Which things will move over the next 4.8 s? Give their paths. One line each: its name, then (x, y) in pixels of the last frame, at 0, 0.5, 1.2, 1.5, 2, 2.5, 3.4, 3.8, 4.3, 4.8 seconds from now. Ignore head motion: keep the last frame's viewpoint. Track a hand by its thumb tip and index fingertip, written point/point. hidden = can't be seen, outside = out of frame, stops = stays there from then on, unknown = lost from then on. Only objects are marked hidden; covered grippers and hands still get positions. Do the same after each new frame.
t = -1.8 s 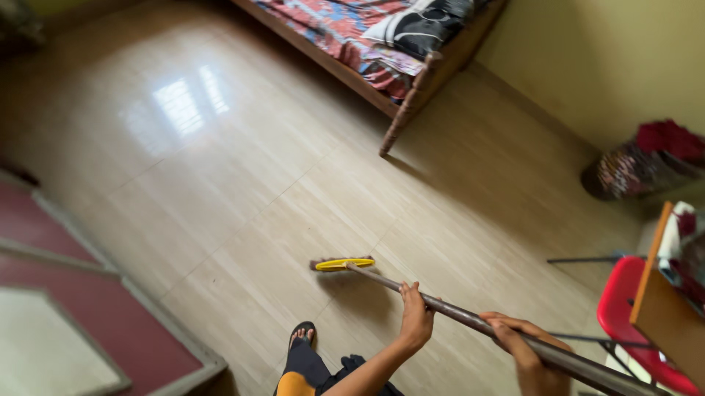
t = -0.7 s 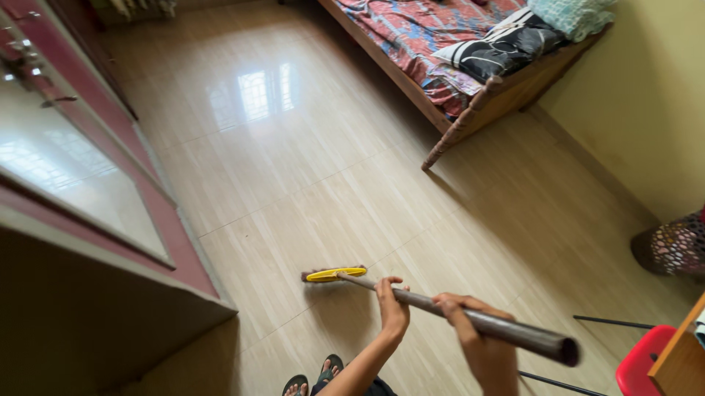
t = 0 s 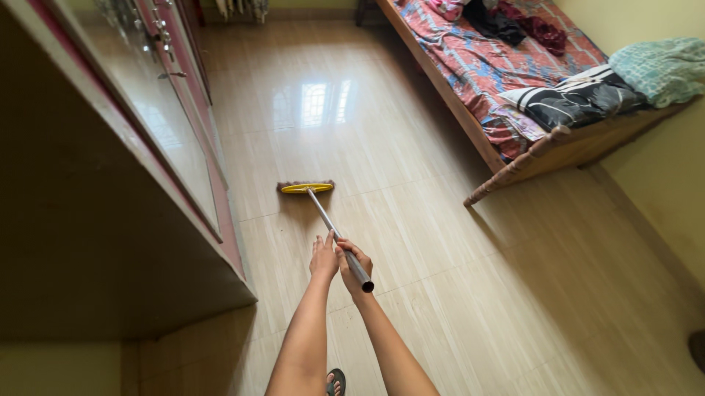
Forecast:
yellow-headed broom with metal handle: (329, 225) (332, 262) (348, 216) (342, 212) (290, 196) (325, 257) (340, 172) (345, 180) (403, 274) (447, 277)
left hand: (338, 249)/(332, 230) (353, 284)/(351, 266) (375, 242)/(371, 232) (353, 235)/(354, 226) (304, 215)/(306, 207) (352, 278)/(343, 263) (347, 193)/(347, 180) (358, 206)/(354, 190) (420, 299)/(416, 285) (446, 310)/(444, 300)
right hand: (339, 249)/(339, 245) (373, 304)/(371, 297) (390, 278)/(389, 268) (350, 245)/(354, 236) (309, 226)/(308, 217) (386, 295)/(377, 287) (344, 201)/(348, 193) (363, 209)/(361, 204) (483, 331)/(476, 326) (465, 331)/(466, 322)

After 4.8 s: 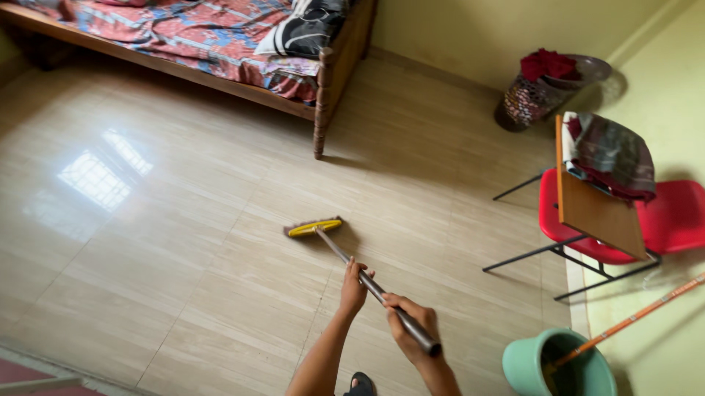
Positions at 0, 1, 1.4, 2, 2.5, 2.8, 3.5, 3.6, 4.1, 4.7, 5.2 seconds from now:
yellow-headed broom with metal handle: (347, 260) (286, 227) (314, 254) (412, 245) (424, 173) (424, 129) (434, 51) (436, 41) (431, 5) outside (421, 5)
left hand: (372, 272)/(364, 266) (303, 238)/(293, 220) (347, 255)/(329, 244) (433, 259)/(421, 244) (423, 194)/(417, 180) (426, 151)/(420, 141) (442, 80)/(427, 73) (443, 71)/(428, 63) (437, 36)/(425, 27) (408, 27)/(403, 22) (428, 39)/(419, 33)
right hand: (391, 307)/(387, 297) (309, 256)/(309, 249) (364, 278)/(361, 271) (489, 289)/(482, 281) (470, 191)/(467, 190) (466, 132)/(463, 132) (473, 29)/(472, 32) (472, 20)/(471, 24) outside outside outside

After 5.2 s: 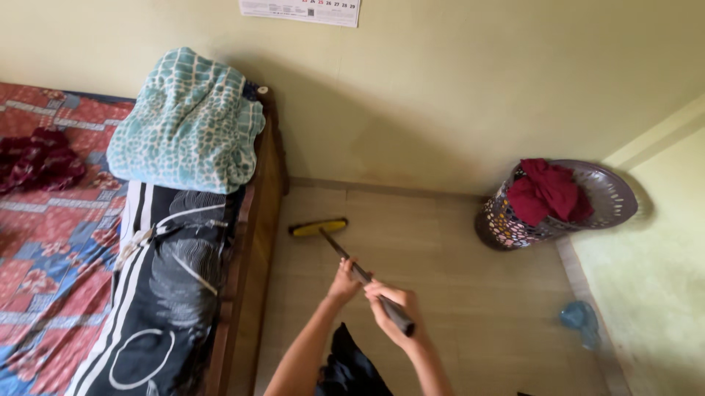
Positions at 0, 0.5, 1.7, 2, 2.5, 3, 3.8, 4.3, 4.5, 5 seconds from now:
yellow-headed broom with metal handle: (346, 259) (413, 340) (467, 391) (493, 349) (491, 332) (494, 387) (669, 379) (625, 370) (582, 391) outside
crumpled blue plastic bag: (580, 321) (580, 321) (580, 321) (580, 321) (580, 321) (580, 321) (580, 321) (580, 324) (534, 336) (446, 370)
left hand: (372, 276)/(355, 256) (444, 339)/(417, 321) outside/(474, 373) (511, 370)/(496, 336) (494, 371)/(497, 336) outside/(497, 373) outside outside/(605, 394) outside outside
right hand: (373, 296)/(371, 294) outside outside outside (503, 389)/(510, 381) outside outside outside outside outside

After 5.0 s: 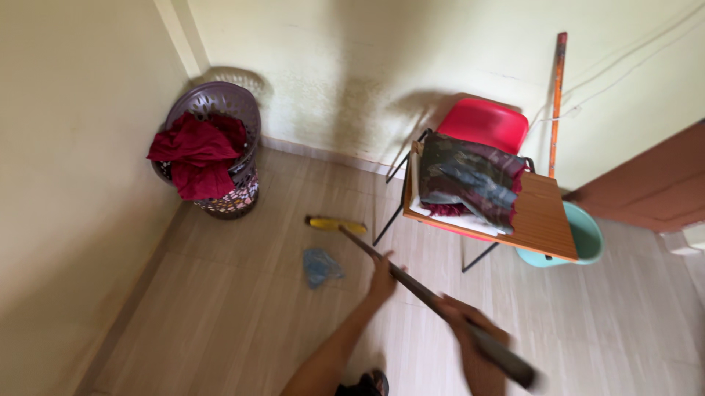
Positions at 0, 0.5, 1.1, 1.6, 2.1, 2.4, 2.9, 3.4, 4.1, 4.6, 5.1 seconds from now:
yellow-headed broom with metal handle: (378, 259) (382, 281) (465, 337) (476, 271) (449, 254) (472, 254) (510, 317) (524, 354) (371, 308) (412, 312) (511, 318)
left hand: (403, 267)/(391, 250) (399, 301)/(382, 272) (476, 344)/(459, 319) (478, 291)/(477, 280) (449, 268)/(450, 256) (470, 268)/(473, 261) (512, 341)/(506, 330) (541, 364)/(538, 357) (381, 299)/(366, 288) (416, 301)/(399, 292) (505, 294)/(487, 288)
right hand: (449, 313)/(444, 305) (426, 337)/(423, 333) outside (500, 337)/(496, 332) (472, 300)/(470, 295) (498, 305)/(496, 300) (557, 389)/(553, 376) outside (444, 338)/(436, 333) (498, 327)/(491, 325) (609, 310)/(601, 309)

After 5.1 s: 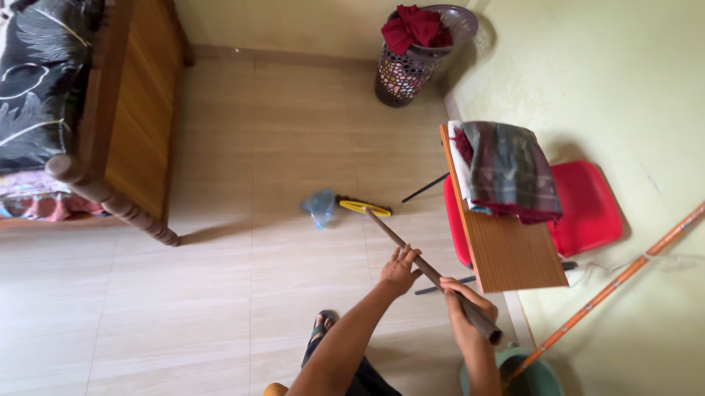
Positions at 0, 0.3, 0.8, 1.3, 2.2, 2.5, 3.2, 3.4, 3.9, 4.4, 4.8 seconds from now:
yellow-headed broom with metal handle: (401, 244) (409, 334) (434, 395) (357, 237) (378, 355) (386, 278) (350, 179) (324, 176) (300, 193) (303, 313) outside
crumpled blue plastic bag: (321, 206) (321, 206) (321, 206) (316, 203) (350, 317) stops
left hand: (421, 273)/(419, 253) (432, 350)/(431, 334) (426, 380)/(429, 364) (364, 238)/(360, 214) (424, 349)/(420, 332) (411, 284)/(406, 257) (358, 200)/(355, 195) (334, 197)/(333, 195) (317, 213)/(315, 207) (332, 304)/(331, 295) outside
right hand: (449, 289)/(446, 282) outside outside (383, 261)/(381, 255) outside/(508, 394) (473, 337)/(466, 324) (347, 200)/(350, 197) (321, 199)/(323, 195) (309, 223)/(310, 222) (349, 363)/(348, 368) outside

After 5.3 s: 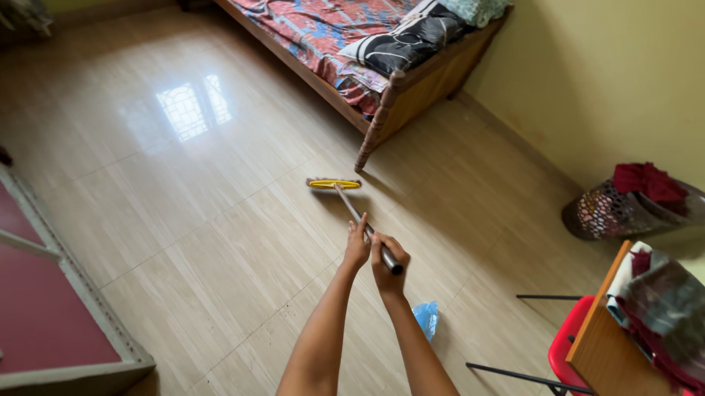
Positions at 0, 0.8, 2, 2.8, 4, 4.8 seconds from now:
yellow-headed broom with metal handle: (358, 219) (384, 338) outside (216, 381) outside outside
left hand: (376, 235)/(366, 211) (408, 324)/(408, 313) (377, 389)/(365, 370) (262, 370)/(247, 348) outside outside
right hand: (379, 239)/(378, 237) (460, 391)/(451, 382) outside outside outside outside

